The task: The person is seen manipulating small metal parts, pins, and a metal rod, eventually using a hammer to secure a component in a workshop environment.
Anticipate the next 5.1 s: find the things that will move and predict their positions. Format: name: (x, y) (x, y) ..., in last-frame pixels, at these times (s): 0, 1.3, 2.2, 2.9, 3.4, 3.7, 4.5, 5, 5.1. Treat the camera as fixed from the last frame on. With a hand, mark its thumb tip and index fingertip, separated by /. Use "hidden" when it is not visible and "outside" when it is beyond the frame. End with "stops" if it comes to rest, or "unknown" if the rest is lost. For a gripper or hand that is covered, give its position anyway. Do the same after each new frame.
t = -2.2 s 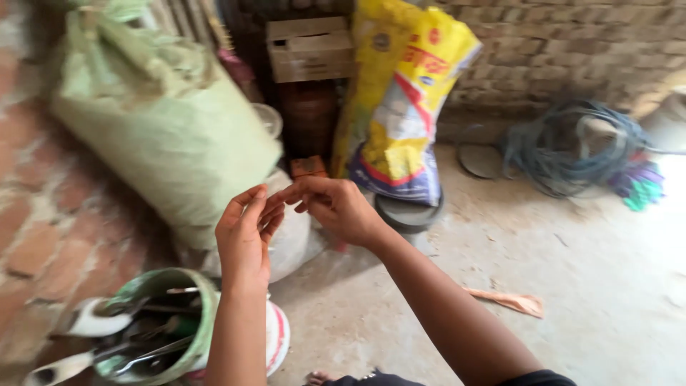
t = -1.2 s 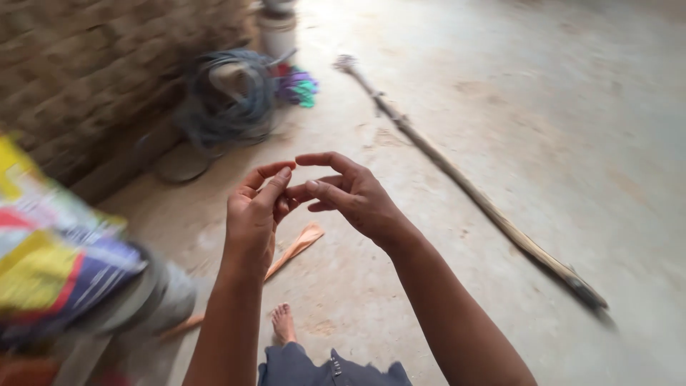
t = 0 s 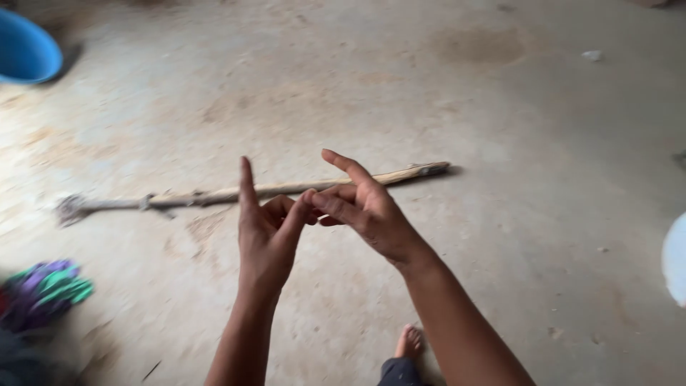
left hand: (306, 198)/(242, 161) outside outside outside outside outside outside outside outside
right hand: (321, 196)/(326, 153) outside outside outside outside outside outside outside outside

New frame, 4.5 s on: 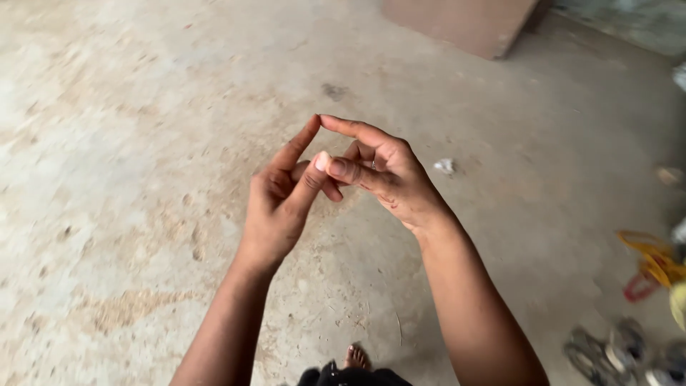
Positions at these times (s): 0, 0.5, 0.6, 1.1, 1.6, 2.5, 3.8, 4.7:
left hand: (328, 162)/(316, 121) (180, 98)/(187, 100) (148, 75)/(155, 75) (75, 22)/(62, 4) outside outside outside outside
right hand: (334, 165)/(325, 124) (190, 96)/(198, 97) (156, 72)/(165, 71) (66, 15)/(91, 3) outside outside outside outside

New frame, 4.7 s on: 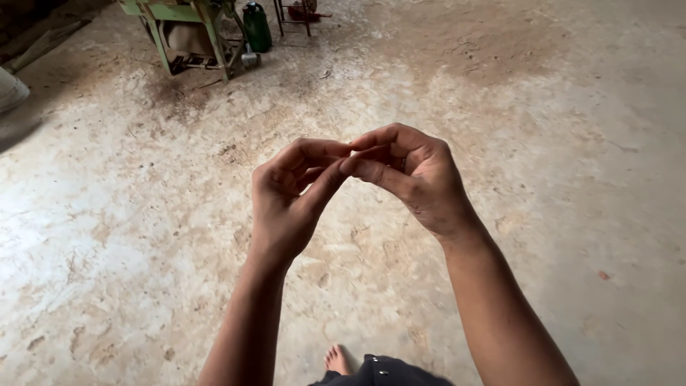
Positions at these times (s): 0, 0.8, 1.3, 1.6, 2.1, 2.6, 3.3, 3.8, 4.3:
left hand: (346, 164)/(345, 151) (339, 2)/outside outside outside outside outside outside outside outside
right hand: (358, 167)/(357, 150) (344, 9)/(342, 1) outside outside outside outside outside outside outside

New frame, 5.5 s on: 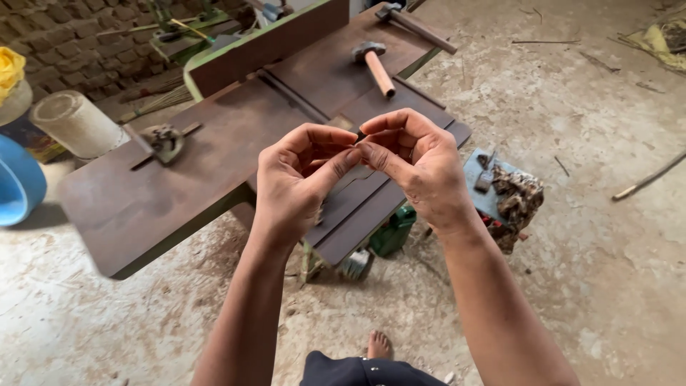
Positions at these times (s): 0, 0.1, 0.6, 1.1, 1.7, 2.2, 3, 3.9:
left hand: (356, 153)/(350, 140) (372, 142)/(371, 129) (351, 107)/(355, 105) (250, 92)/(251, 81) (225, 54)/(229, 44) (284, 54)/(286, 45) (454, 36)/(466, 45) (392, 29)/(392, 27)
right hand: (366, 145)/(369, 130) (386, 132)/(384, 116) (370, 109)/(368, 97) (268, 93)/(263, 86) (246, 59)/(248, 50) (299, 63)/(293, 46) (472, 64)/(467, 51) (397, 39)/(392, 34)

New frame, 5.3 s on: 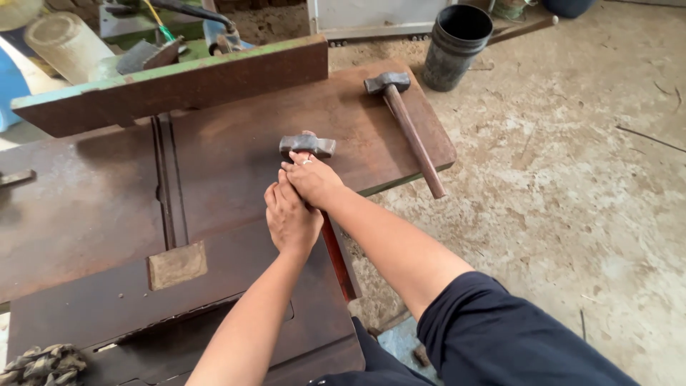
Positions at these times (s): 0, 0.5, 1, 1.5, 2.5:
small sledgehammer with a short light wooden handle: (307, 160) (271, 181) (268, 189) (236, 185) (70, 369)
left hand: (307, 196)/(281, 170) (262, 197)/(259, 167) (268, 204)/(259, 183) (233, 194)/(224, 183) (111, 354)/(88, 324)
right hand: (297, 186)/(285, 170) (280, 179)/(272, 169) (300, 184)/(277, 164) (259, 182)/(233, 135) (75, 320)/(97, 318)

